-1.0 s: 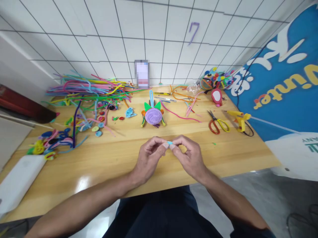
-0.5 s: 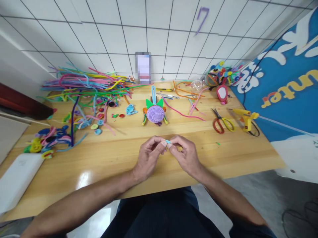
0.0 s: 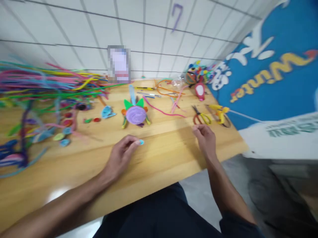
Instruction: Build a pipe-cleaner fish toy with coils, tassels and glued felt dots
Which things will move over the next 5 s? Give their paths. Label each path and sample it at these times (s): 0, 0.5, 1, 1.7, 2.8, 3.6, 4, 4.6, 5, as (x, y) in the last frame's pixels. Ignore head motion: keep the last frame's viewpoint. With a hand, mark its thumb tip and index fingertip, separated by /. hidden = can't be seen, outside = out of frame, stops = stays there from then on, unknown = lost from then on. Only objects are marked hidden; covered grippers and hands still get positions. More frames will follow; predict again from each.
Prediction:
small light blue button: (142, 142) (143, 142) (143, 141) (143, 142) (143, 142) (143, 141) (143, 141) (142, 138) (139, 136)
yellow hot glue gun: (219, 112) (222, 111) (184, 118) (167, 123) (165, 123) (162, 122) (199, 105) (221, 109) (217, 111)
left hand: (142, 141)/(141, 144) (141, 141)/(139, 143) (140, 140)/(141, 143) (140, 141)/(142, 144) (140, 141)/(142, 144) (141, 141)/(142, 144) (139, 141)/(141, 144) (140, 138)/(140, 140) (138, 136)/(138, 139)
right hand: (194, 128)/(194, 129) (217, 115)/(220, 114) (174, 119)/(181, 115) (163, 123)/(164, 120) (164, 124)/(162, 120) (161, 124)/(159, 120) (189, 110)/(193, 110) (217, 112)/(221, 115) (173, 131)/(174, 131)

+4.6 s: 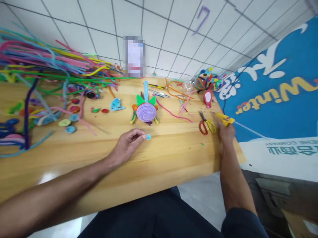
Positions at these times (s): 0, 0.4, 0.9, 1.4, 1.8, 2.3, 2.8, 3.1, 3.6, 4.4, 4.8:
small light blue button: (149, 137) (147, 134) (147, 131) (150, 121) (148, 119) (148, 118) (150, 116) (149, 117) (149, 117) (150, 119) (151, 121)
left hand: (147, 136)/(146, 138) (147, 134)/(144, 137) (146, 132)/(145, 134) (148, 120)/(147, 123) (145, 118)/(145, 121) (146, 117)/(145, 120) (147, 115)/(145, 119) (147, 115)/(145, 119) (147, 115)/(145, 120) (148, 117)/(145, 122) (149, 119)/(147, 123)
right hand: (220, 121)/(223, 124) (180, 134)/(180, 133) (150, 132)/(151, 134) (152, 120)/(153, 123) (150, 119)/(152, 122) (151, 117)/(153, 121) (151, 117)/(153, 117) (151, 119)/(151, 117) (150, 118)/(147, 113) (148, 122)/(147, 119) (149, 123)/(149, 121)

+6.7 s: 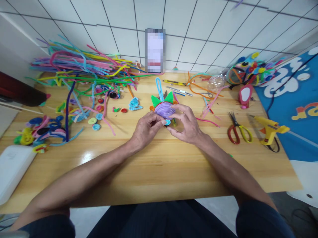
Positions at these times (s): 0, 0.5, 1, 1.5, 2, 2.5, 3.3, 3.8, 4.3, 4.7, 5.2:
left hand: (168, 121)/(164, 125) (168, 122)/(164, 126) (167, 121)/(163, 126) (166, 118)/(163, 123) (166, 116)/(163, 121) (165, 116)/(160, 118) (165, 117)/(163, 119) (163, 118)/(163, 120) (164, 118)/(163, 120) (163, 117)/(163, 119) (163, 116)/(162, 117)
right hand: (169, 126)/(168, 117) (167, 126)/(166, 123) (167, 126)/(165, 124) (168, 123)/(167, 118) (168, 121)/(166, 117) (167, 120)/(166, 116) stops

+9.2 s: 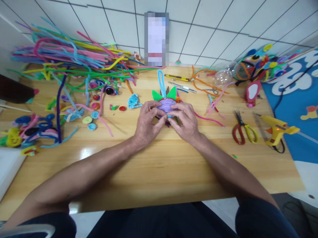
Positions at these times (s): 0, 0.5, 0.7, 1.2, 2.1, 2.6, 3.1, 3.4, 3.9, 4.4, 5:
left hand: (166, 115)/(164, 115) (165, 115)/(164, 116) (165, 116)/(164, 116) (165, 116)/(164, 116) (165, 115)/(165, 115) (165, 115)/(165, 114) (165, 116)/(164, 114) (164, 116)/(165, 115) (155, 109)/(158, 108) (168, 129)/(169, 129) (174, 161)/(177, 163)
right hand: (169, 117)/(167, 115) (169, 117)/(168, 116) (169, 117)/(168, 116) (169, 118)/(167, 115) (169, 117)/(167, 115) (169, 117)/(167, 115) (168, 118)/(167, 114) (168, 118)/(167, 114) (185, 111)/(187, 110) (194, 133)/(191, 129) (182, 173)/(178, 159)

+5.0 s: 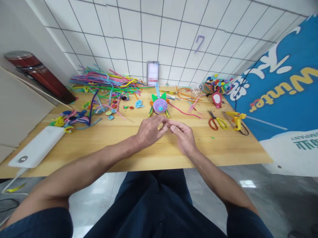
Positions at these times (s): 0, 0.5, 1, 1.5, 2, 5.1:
red and white pipe-cleaner toy: (217, 99) (217, 99) (217, 99) (217, 99) (217, 99) (226, 76)
left hand: (165, 123)/(167, 124) (155, 123)/(154, 125) (161, 111)/(160, 108) (161, 109)/(160, 108) (162, 110)/(161, 107) (166, 125)/(158, 129)
right hand: (170, 126)/(168, 123) (174, 117)/(174, 117) (164, 110)/(162, 108) (163, 109)/(162, 107) (164, 109)/(161, 107) (221, 72)/(224, 72)

